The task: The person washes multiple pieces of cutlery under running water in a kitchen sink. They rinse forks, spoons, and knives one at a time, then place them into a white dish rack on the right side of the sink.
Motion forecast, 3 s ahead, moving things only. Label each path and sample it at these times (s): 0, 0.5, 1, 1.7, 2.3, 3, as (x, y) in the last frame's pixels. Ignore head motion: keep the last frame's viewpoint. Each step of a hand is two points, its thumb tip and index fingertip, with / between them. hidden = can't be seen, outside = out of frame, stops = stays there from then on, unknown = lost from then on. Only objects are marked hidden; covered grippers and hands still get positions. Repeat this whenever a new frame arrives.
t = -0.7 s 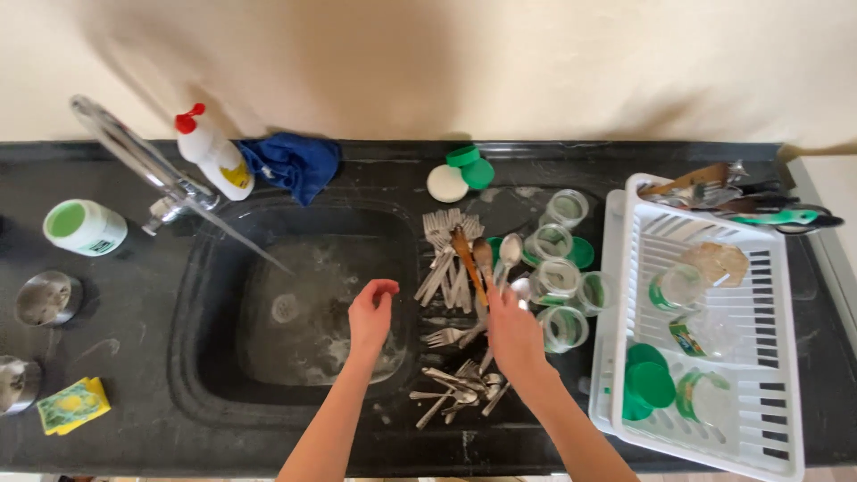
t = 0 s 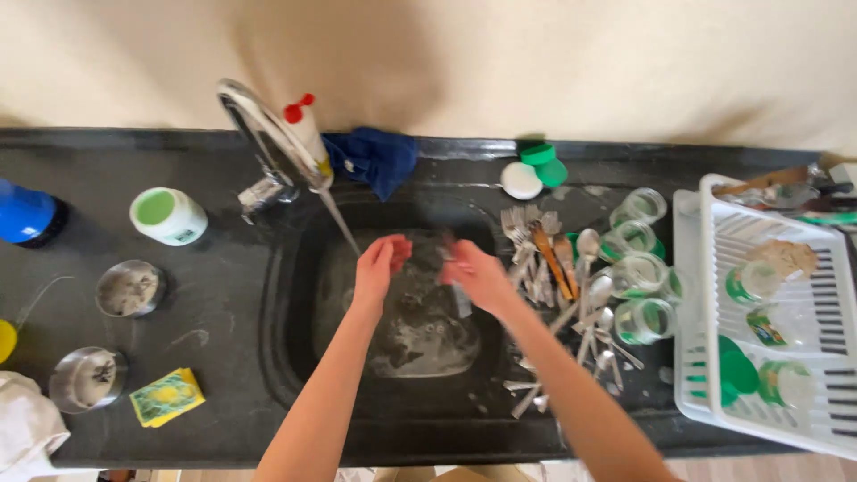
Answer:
metal fork: (455, 278) (361, 263) (347, 224) (341, 215) (333, 235) (363, 216)
left hand: (389, 246)/(403, 239) (338, 194)/(356, 202) (333, 191)/(364, 218) (359, 216)/(366, 215) (342, 212)/(348, 230) (358, 267)/(369, 274)
right hand: (444, 270)/(448, 265) (347, 223)/(345, 244) (342, 234)/(344, 233) (346, 207)/(356, 198) (307, 195)/(312, 212) (372, 149)/(378, 152)

